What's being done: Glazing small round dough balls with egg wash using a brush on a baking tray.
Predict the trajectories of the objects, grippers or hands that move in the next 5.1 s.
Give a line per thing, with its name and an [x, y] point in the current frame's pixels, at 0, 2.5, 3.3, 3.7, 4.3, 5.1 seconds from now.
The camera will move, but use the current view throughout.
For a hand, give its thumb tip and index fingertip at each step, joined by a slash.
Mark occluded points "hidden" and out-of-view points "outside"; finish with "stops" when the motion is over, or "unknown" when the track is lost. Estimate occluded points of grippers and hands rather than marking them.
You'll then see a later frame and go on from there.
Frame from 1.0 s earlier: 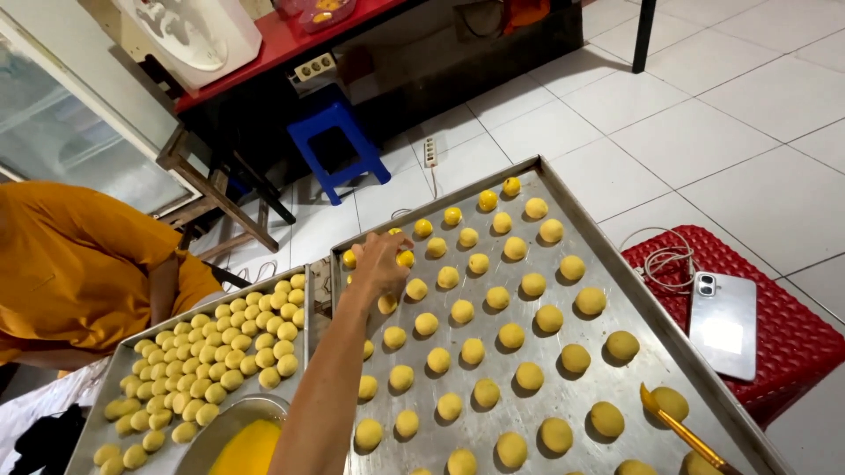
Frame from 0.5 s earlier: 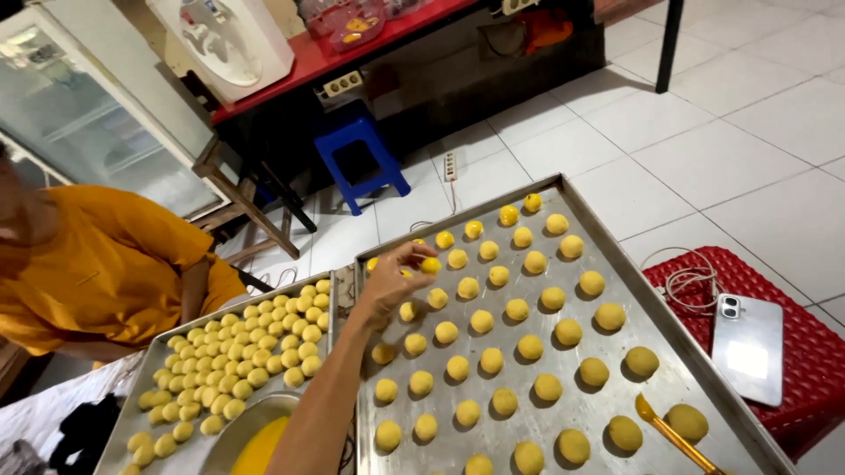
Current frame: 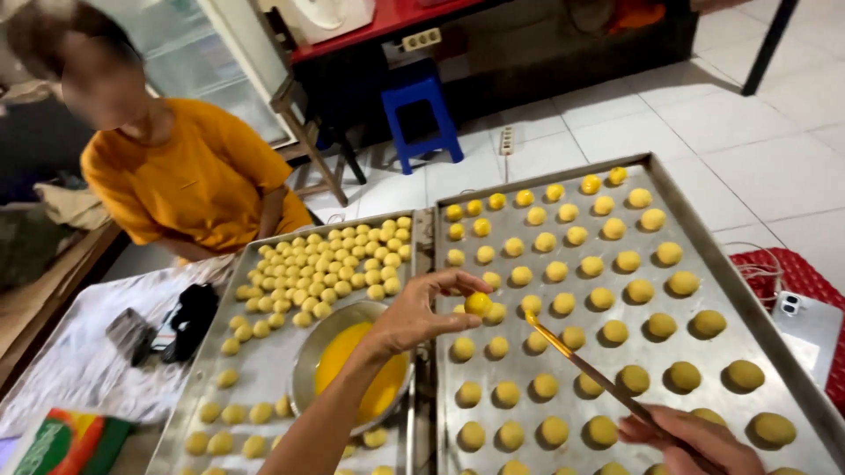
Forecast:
thin pastry brush: [614, 393] hidden hidden [560, 381] [394, 369] [416, 350]
glazed dough ball: [478, 303] [513, 216] [507, 220] stops
yellow dough ball: [536, 215] [536, 215] [525, 206] [360, 332] [332, 424] [340, 412]
left hand: [479, 320]/[488, 296] [522, 225]/[521, 204] [535, 217]/[530, 199] [375, 341]/[368, 313] [336, 438]/[329, 402] [334, 419]/[341, 390]

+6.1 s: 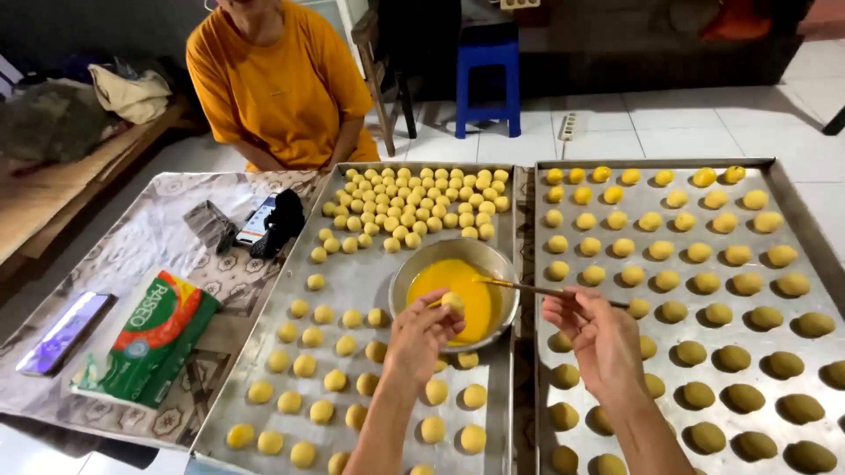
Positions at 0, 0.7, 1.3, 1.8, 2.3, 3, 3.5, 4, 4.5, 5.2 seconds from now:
thin pastry brush: [554, 293] [539, 306] [546, 308] [547, 304] [540, 302] [566, 302] [545, 314] [554, 312] [551, 331] [541, 336]
right hand: [578, 300]/[562, 294] [576, 305]/[558, 303] [582, 307]/[564, 304] [583, 302]/[568, 301] [574, 300]/[555, 298] [594, 308]/[578, 301] [582, 317]/[567, 314] [587, 317]/[571, 313] [565, 346]/[552, 338] [554, 353]/[536, 345]

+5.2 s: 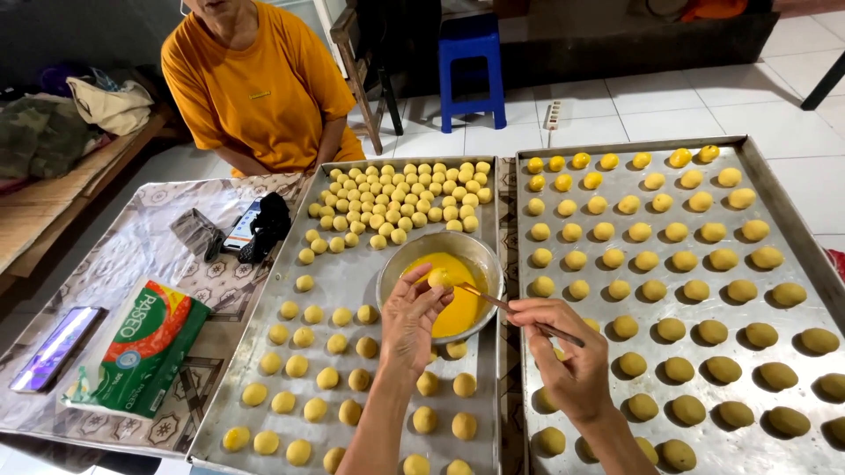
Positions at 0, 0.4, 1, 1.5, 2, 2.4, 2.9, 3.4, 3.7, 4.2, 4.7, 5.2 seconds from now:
thin pastry brush: [519, 314] [520, 315] [516, 319] [522, 324] [528, 326] [522, 325] [531, 328] [524, 332] [513, 326] [509, 323] [524, 299] [489, 284]
left hand: [442, 288]/[430, 266] [443, 289]/[434, 269] [443, 293]/[434, 270] [443, 293]/[435, 270] [454, 303]/[444, 273] [450, 302]/[438, 273] [444, 298]/[440, 271] [444, 294]/[437, 269] [449, 293]/[440, 272] [448, 296]/[438, 274] [426, 291]/[421, 270] [419, 299]/[416, 274]
right hand: [532, 330]/[515, 323] [533, 333]/[516, 323] [528, 333]/[511, 327] [529, 337]/[512, 331] [541, 343]/[524, 340] [534, 339]/[516, 334] [543, 342]/[524, 340] [538, 347]/[519, 343] [524, 339]/[506, 338] [515, 336]/[500, 335] [530, 309]/[515, 304] [496, 288]/[488, 286]

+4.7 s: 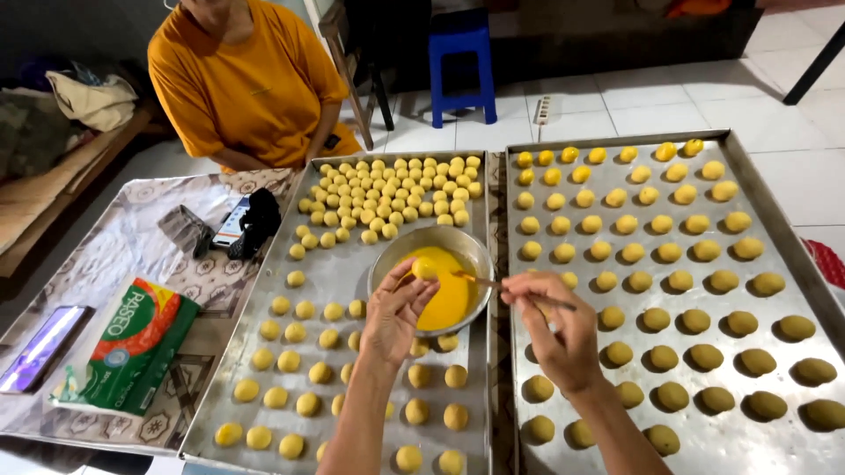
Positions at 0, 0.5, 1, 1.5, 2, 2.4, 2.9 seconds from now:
thin pastry brush: [515, 290] [481, 277] [516, 264] [531, 258] [522, 267] [521, 261] [532, 267]
right hand: [521, 301]/[507, 296] [488, 281]/[480, 278] [520, 259]/[519, 259] [554, 255]/[547, 257] [548, 263]/[540, 263] [541, 255]/[534, 257] [555, 262]/[547, 263]

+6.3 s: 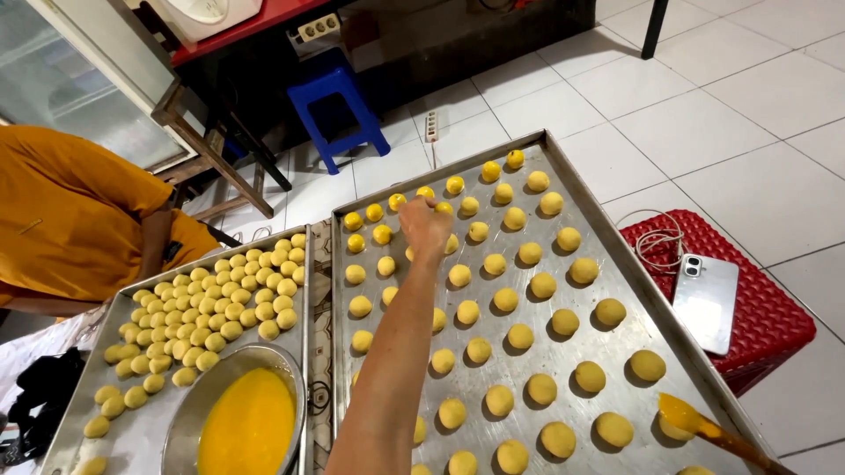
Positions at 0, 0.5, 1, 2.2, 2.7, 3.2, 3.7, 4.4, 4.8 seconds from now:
thin pastry brush: hidden hidden [656, 390] outside [727, 461] outside outside outside outside
metal bowl of egg wash: [238, 420] [238, 420] [238, 420] [238, 420] [238, 420] [238, 420] [238, 420] [238, 420] [242, 450]
yellow dough ball: [444, 210] [437, 230] stops
left hand: [442, 220]/[438, 207] [383, 257]/[369, 232] outside outside outside outside outside outside outside

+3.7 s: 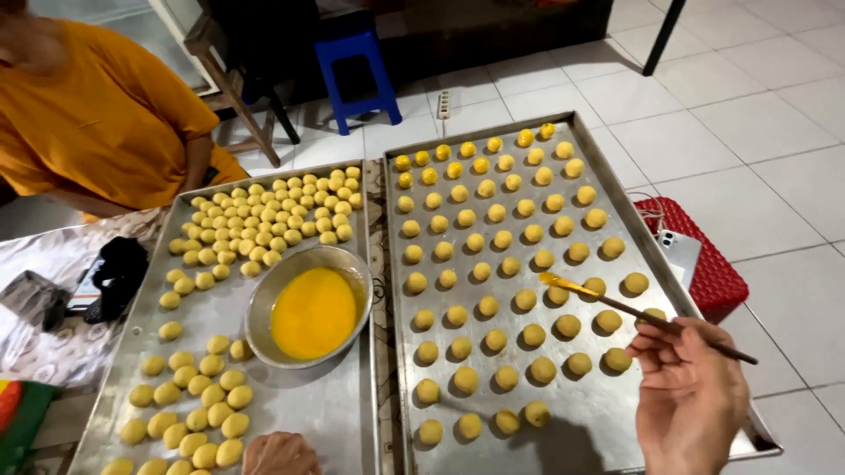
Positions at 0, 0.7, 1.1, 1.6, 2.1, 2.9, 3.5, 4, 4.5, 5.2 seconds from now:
thin pastry brush: [644, 317] [376, 330] [371, 339] [360, 354] [368, 366] [373, 355] [377, 328] [368, 338] [369, 343] [395, 330]
metal bowl of egg wash: [309, 306] [309, 306] [311, 309] [310, 355] [301, 367] stops
pale dough ball: hidden hidden outside outside outside [259, 466] [190, 324] hidden hidden hidden
left hand: [310, 471]/outside [289, 422]/[277, 388] [295, 385]/[290, 361] [285, 436]/[286, 416] [347, 474]/[340, 452] [269, 461]/[269, 425] [184, 338]/[195, 310] [218, 315]/[213, 293] [262, 272]/[260, 255] [276, 253]/[278, 239]
right hand: [681, 332]/[671, 319] [381, 335]/[374, 329] [371, 343]/[367, 339] [359, 365]/[355, 354] [370, 378]/[365, 367] [381, 353]/[374, 348] [395, 317]/[390, 323] [382, 344]/[373, 338] [388, 364]/[382, 350] [425, 337]/[421, 336]

